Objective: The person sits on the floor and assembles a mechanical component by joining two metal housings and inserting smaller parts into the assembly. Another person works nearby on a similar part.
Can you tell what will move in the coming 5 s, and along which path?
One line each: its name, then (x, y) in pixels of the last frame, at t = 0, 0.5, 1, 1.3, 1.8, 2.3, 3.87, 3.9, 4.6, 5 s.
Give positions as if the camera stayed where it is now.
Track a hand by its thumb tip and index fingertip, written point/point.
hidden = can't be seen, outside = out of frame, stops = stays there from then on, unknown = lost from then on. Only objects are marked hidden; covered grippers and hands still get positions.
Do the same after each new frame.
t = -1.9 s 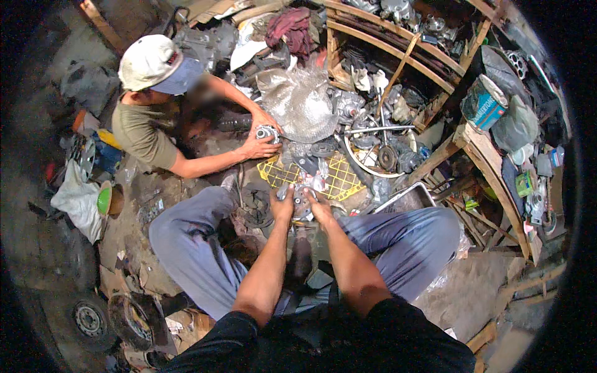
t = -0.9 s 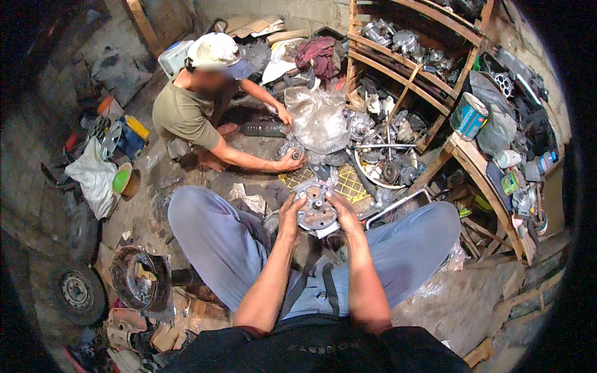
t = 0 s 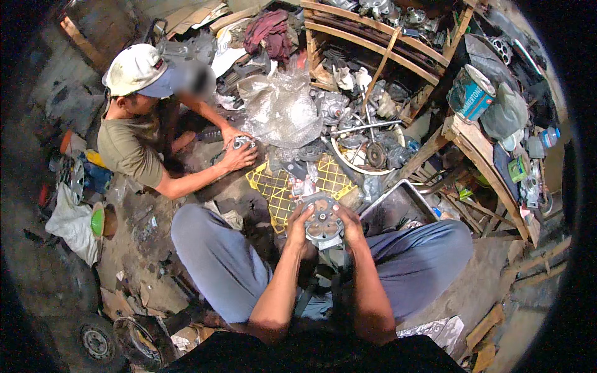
round silver metal housing: (324, 223) (320, 217) (319, 210) (312, 214) (312, 221) (318, 219) (309, 202) (306, 202) (292, 207) (291, 207)
rusty perforated round plate: (323, 217) (319, 210) (318, 204) (311, 208) (313, 218) (317, 216) (318, 194) (315, 194) (310, 197) (306, 200)
left hand: (311, 207)/(314, 201) (313, 206)/(307, 200) (316, 209)/(302, 198) (308, 210)/(298, 199) (309, 211)/(304, 202) (311, 209)/(306, 199) (283, 199)/(306, 183) (280, 198)/(305, 181) (275, 203)/(290, 184) (272, 207)/(292, 186)
right hand: (335, 208)/(330, 207) (329, 212)/(332, 208) (331, 204)/(332, 198) (318, 205)/(320, 201) (329, 202)/(324, 202) (336, 201)/(329, 201) (322, 208)/(334, 163) (313, 218)/(329, 162) (301, 220)/(308, 167) (298, 225)/(311, 167)

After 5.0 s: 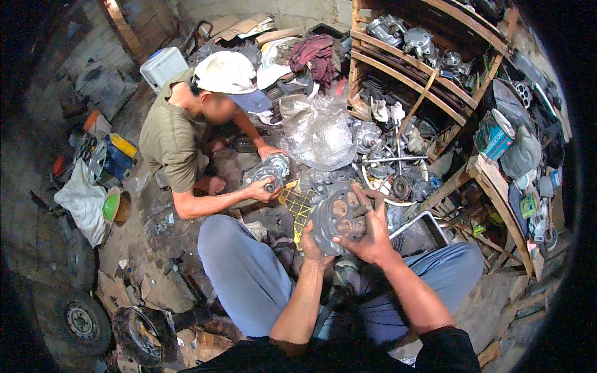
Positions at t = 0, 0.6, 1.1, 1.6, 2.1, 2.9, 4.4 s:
round silver metal housing: (330, 222) (331, 222) (329, 222) (333, 222) (342, 227) (390, 239) (395, 236)
rusty perforated round plate: (345, 217) (344, 218) (343, 217) (340, 218) (343, 225) (390, 238) (379, 248)
left hand: (310, 220)/(329, 204) (310, 221)/(331, 208) (308, 221)/(329, 206) (307, 221)/(326, 206) (310, 222)/(336, 208) (376, 216)/(380, 220) (366, 231)/(379, 212)
right hand: (336, 239)/(357, 186) (337, 241)/(350, 188) (333, 238)/(352, 185) (327, 236)/(354, 186) (375, 220)/(376, 192) (411, 232)/(406, 222) (394, 256)/(409, 221)

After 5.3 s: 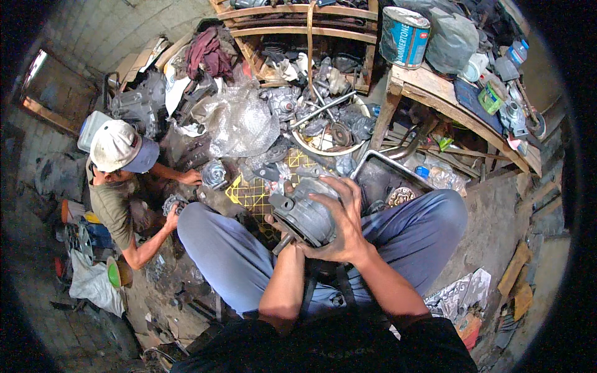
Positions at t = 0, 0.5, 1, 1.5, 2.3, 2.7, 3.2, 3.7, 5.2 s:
round silver metal housing: (312, 211) (313, 206) (303, 202) (291, 196) (293, 204) (300, 209) (307, 219) (301, 218) (311, 214)
rusty perforated round plate: (293, 230) (295, 227) (296, 213) (292, 202) (295, 209) (303, 212) (311, 221) (306, 221) (319, 217)
right hand: (306, 244)/(313, 196) (309, 235)/(322, 194) (324, 196)/(314, 177) (308, 201)/(312, 183) (312, 196)/(314, 193) (316, 196)/(320, 196) (312, 242)/(302, 202) (307, 241)/(292, 195) (317, 242)/(297, 211)

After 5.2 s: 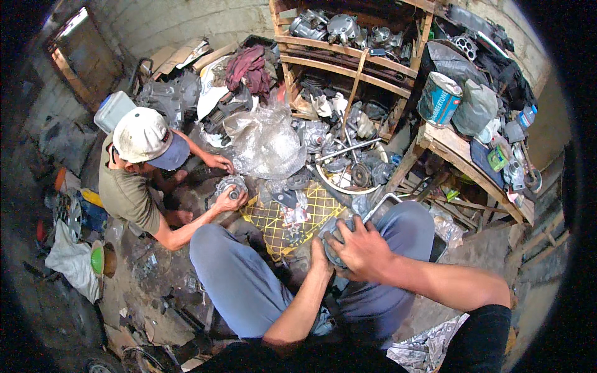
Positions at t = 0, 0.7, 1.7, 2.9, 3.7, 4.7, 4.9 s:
round silver metal housing: (335, 242) (350, 244) (354, 243) (353, 247) (346, 243) (344, 233) (343, 235)
rusty perforated round plate: (341, 245) (357, 247) (366, 249) (364, 251) (354, 246) (347, 238) (347, 239)
left hand: (319, 234)/(334, 223) (327, 232)/(348, 228) (335, 231)/(346, 227) (330, 231)/(347, 226) (330, 231)/(349, 226) (325, 221)/(341, 211) (324, 221)/(341, 213)
right hand: (342, 266)/(331, 235) (355, 268)/(350, 236) (362, 278)/(358, 239) (350, 275)/(360, 236) (346, 272)/(349, 227) (365, 258)/(335, 208) (371, 257)/(334, 210)

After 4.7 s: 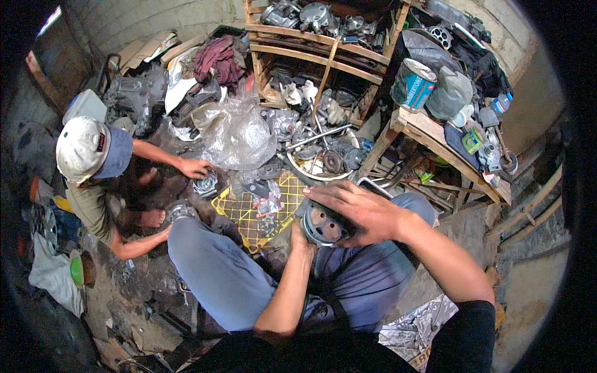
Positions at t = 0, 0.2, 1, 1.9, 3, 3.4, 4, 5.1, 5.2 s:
round silver metal housing: (322, 219) (321, 221) (319, 220) (324, 208) (316, 209) (312, 210) (326, 206) (298, 211) (297, 213)
rusty perforated round plate: (326, 224) (326, 225) (324, 223) (333, 208) (327, 208) (318, 205) (339, 211) (300, 214) (299, 214)
left hand: (300, 208)/(316, 198) (300, 208)/(317, 199) (299, 206)/(315, 196) (302, 201)/(320, 195) (288, 204)/(303, 197) (284, 205)/(299, 195) (318, 212)/(296, 187) (279, 210)/(288, 196) (277, 210)/(287, 197)
right hand: (347, 243)/(313, 193) (353, 241)/(312, 196) (345, 247)/(317, 197) (341, 243)/(336, 168) (321, 240)/(335, 179) (332, 203)/(334, 191) (357, 213)/(353, 196) (318, 214)/(320, 190) (319, 212)/(319, 190)

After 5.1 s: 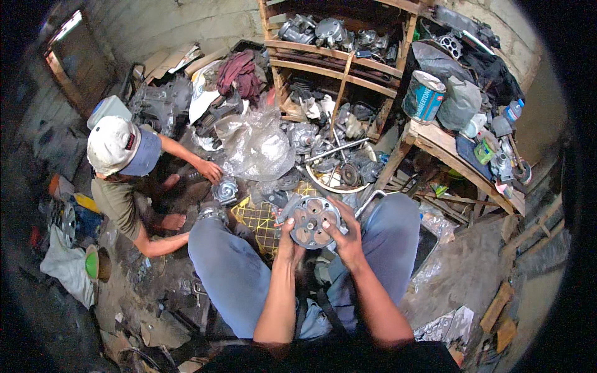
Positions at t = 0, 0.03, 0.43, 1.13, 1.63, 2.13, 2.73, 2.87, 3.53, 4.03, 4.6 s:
round silver metal housing: (311, 220) (309, 221) (312, 222) (316, 232) (314, 221) (308, 235) (346, 236) (349, 233) (351, 232) (327, 230) (334, 222)
rusty perforated round plate: (312, 223) (311, 223) (312, 218) (314, 220) (313, 218) (312, 241) (360, 241) (365, 241) (412, 234) hidden hidden
left hand: (292, 218)/(303, 206) (290, 218)/(301, 207) (289, 212)/(304, 208) (295, 216)/(308, 215) (276, 216)/(297, 205) (293, 220)/(311, 211) (326, 217)/(343, 213) (331, 216)/(346, 210) (324, 213)/(340, 210) (304, 212)/(321, 207) (295, 211)/(311, 207)
right hand: (328, 222)/(332, 200) (329, 221)/(330, 200) (334, 210)/(327, 205) (328, 216)/(324, 210) (331, 216)/(329, 206) (327, 254)/(332, 210) (353, 268)/(371, 213) (359, 267)/(379, 212) (426, 206)/(406, 211) (342, 228)/(347, 206) (355, 219)/(352, 208)

